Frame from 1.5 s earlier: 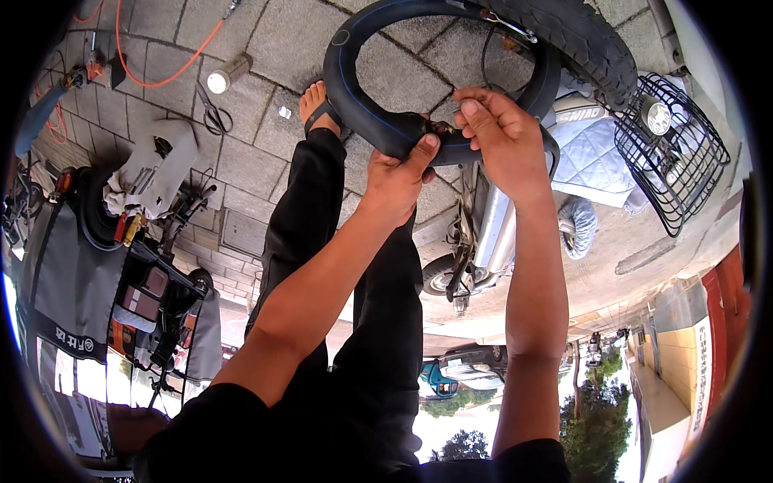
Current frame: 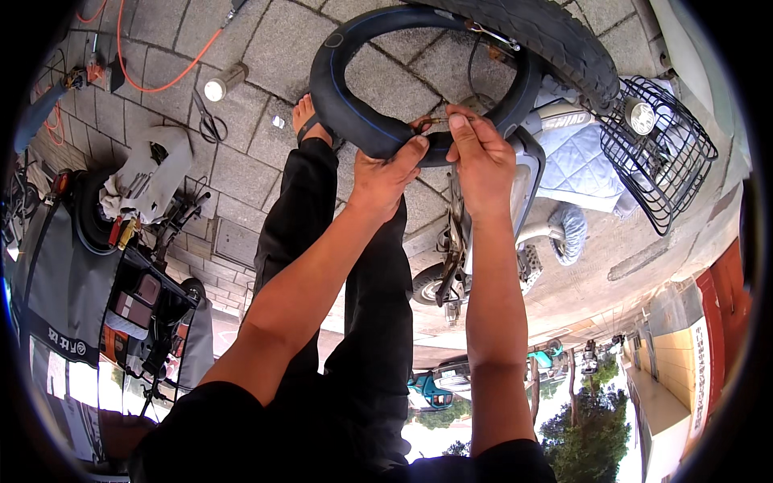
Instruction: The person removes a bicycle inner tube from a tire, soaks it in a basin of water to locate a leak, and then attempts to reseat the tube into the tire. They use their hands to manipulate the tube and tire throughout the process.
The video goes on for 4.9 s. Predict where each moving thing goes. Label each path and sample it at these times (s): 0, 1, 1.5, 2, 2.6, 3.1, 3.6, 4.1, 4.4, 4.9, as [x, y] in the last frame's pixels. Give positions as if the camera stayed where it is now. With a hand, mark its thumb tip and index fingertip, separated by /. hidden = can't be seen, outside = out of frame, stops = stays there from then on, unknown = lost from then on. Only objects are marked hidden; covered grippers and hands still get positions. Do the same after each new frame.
black rubber inner tube: [377, 135] [381, 136] [384, 138] [392, 147] [390, 143] [434, 168] [468, 204] [471, 224] [436, 221] [417, 221]
small metal valve tool: [442, 120] [446, 125] [444, 131] [451, 141] [448, 142] [496, 171] [511, 207] [517, 226] [523, 225] [518, 220]
left hand: [423, 137]/[423, 137] [424, 149]/[425, 141] [424, 150]/[423, 130] [432, 161]/[430, 141] [428, 151]/[429, 138] [470, 181]/[477, 164] [487, 204]/[502, 190] [490, 224]/[508, 207] [489, 222]/[503, 207] [480, 220]/[494, 202]
right hand: [455, 116]/[447, 111] [459, 123]/[451, 116] [457, 135]/[451, 125] [461, 144]/[459, 133] [460, 145]/[456, 137] [506, 175]/[501, 166] [525, 213]/[519, 198] [535, 231]/[525, 214] [543, 229]/[521, 222] [532, 221]/[518, 207]

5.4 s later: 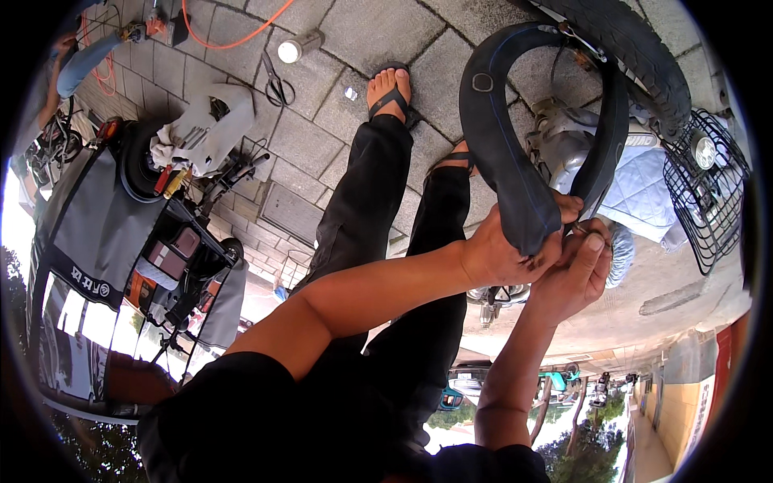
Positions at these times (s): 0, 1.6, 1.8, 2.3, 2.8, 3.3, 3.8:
black rubber inner tube: [524, 205] [556, 205] [558, 203] [515, 123] stops
small metal valve tool: [580, 231] hidden hidden hidden [384, 293] [314, 22] hidden
left hand: [553, 226]/[573, 210] [546, 262]/[554, 248] [547, 258]/[553, 246] [495, 199]/[485, 159] [374, 322]/[371, 303] [241, 53]/[244, 44] [315, 24]/[308, 11]
right hand: [600, 235]/[585, 220] [525, 247]/[539, 225] [530, 246]/[537, 229] [557, 238]/[550, 230] [392, 294]/[387, 287] [312, 25]/[322, 19] unknown

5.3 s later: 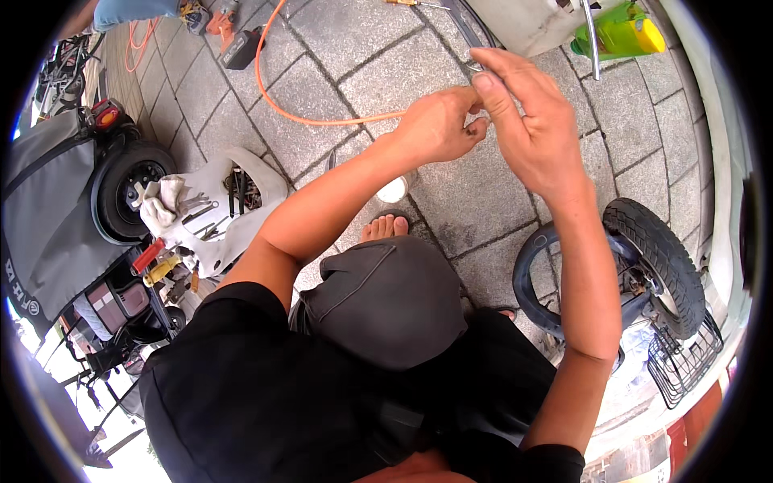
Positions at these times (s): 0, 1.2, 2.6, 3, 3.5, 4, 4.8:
black rubber inner tube: [531, 302] [531, 302] [573, 314] [626, 287] [615, 333] [602, 330] [620, 301]
scooter wheel with black tire: [652, 266] [652, 266] [652, 266] [652, 266] [652, 266] [652, 266] [659, 240]
tire inflator with gauge and orange hose: [473, 117] [429, 81] [366, 86] stops
left hand: [481, 128]/[479, 109] [421, 104]/[425, 68] [545, 292]/[577, 289] [599, 298]/[625, 279] [587, 294]/[612, 317] [560, 268]/[592, 284] [646, 248]/[676, 209]
right hand: [485, 79]/[484, 48] [573, 266]/[573, 263] [669, 319]/[669, 308] [673, 345]/[672, 330] [663, 352]/[649, 336] [660, 353]/[661, 333] [646, 308]/[641, 295]

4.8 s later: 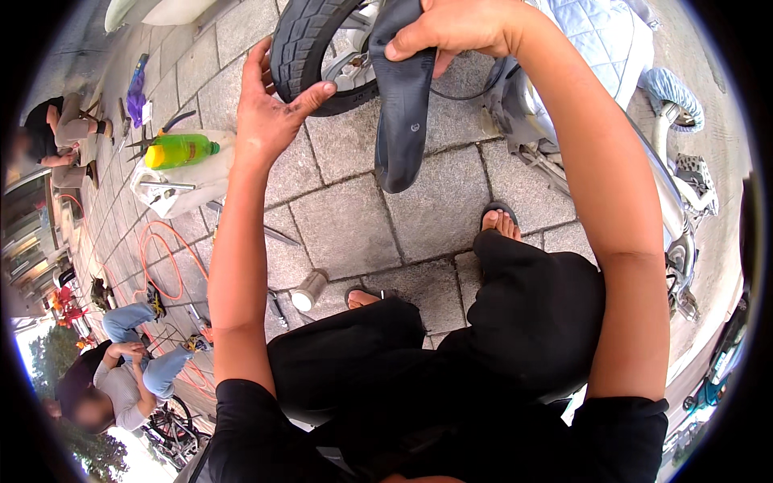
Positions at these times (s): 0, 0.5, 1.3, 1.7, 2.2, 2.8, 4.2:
black rubber inner tube: [405, 103] [384, 67] [365, 76] [382, 85] [393, 103] [359, 158] [359, 158]
scooter wheel with black tire: [338, 48] [338, 37] [341, 31] [378, 15] [386, 10] [371, 31] [366, 25]
left hand: [326, 83]/[281, 51] [311, 89]/[286, 62] [304, 93]/[277, 64] [332, 42]/[292, 0] [353, 74]/[297, 23] [347, 83]/[310, 58] [320, 70]/[319, 62]
right hand: [398, 59]/[402, 61] [387, 150]/[381, 150] [376, 171]/[363, 165] [382, 159]/[384, 155] [401, 173]/[430, 151] [363, 46]/[277, 32] [320, 24]/[311, 8]

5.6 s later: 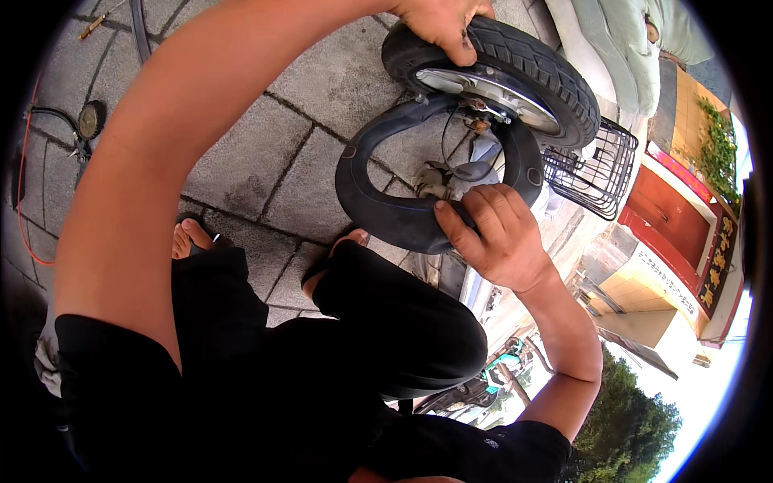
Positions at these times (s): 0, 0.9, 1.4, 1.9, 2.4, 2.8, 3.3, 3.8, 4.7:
black rubber inner tube: [417, 227] [424, 240] [424, 240] [428, 257] [427, 253] [432, 241] [425, 241] [439, 224] [441, 223]
right hand: [462, 225]/[444, 204] [472, 239]/[471, 230] [469, 236]/[471, 233] [459, 257]/[452, 246] [458, 263]/[447, 247] [512, 199]/[501, 200] [521, 197]/[493, 183] [537, 184]/[520, 173] [536, 182]/[519, 171]

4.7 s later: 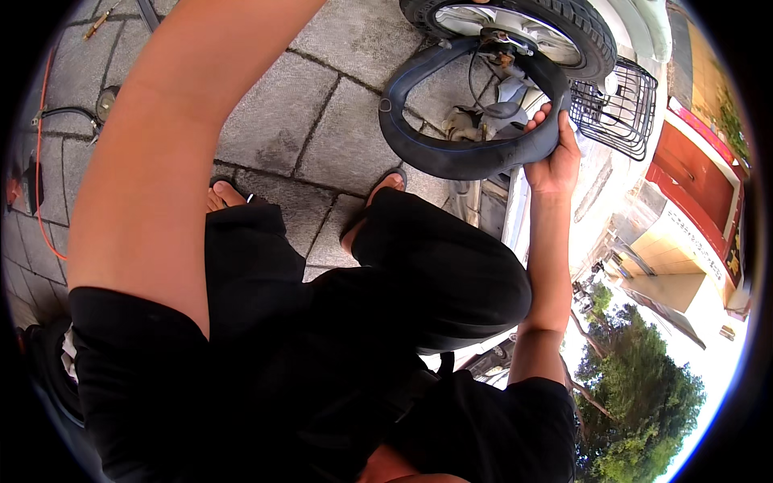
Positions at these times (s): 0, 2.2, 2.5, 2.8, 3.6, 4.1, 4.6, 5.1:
black rubber inner tube: [477, 159] [509, 167] [492, 158] [484, 153] [485, 147] [496, 145] [495, 143] [487, 144]
left hand: outside [413, 134]/[431, 126] [400, 122]/[417, 117] [390, 130]/[406, 110] [404, 137]/[417, 125] [445, 159]/[445, 140] [432, 145]/[433, 137] [424, 146]/[433, 126]
right hand: [565, 116]/[548, 105] [593, 157]/[588, 134] [588, 155]/[583, 132] [574, 163]/[571, 146] [577, 133]/[560, 121] [576, 129]/[558, 115] [574, 127]/[552, 114] [566, 128]/[550, 115]

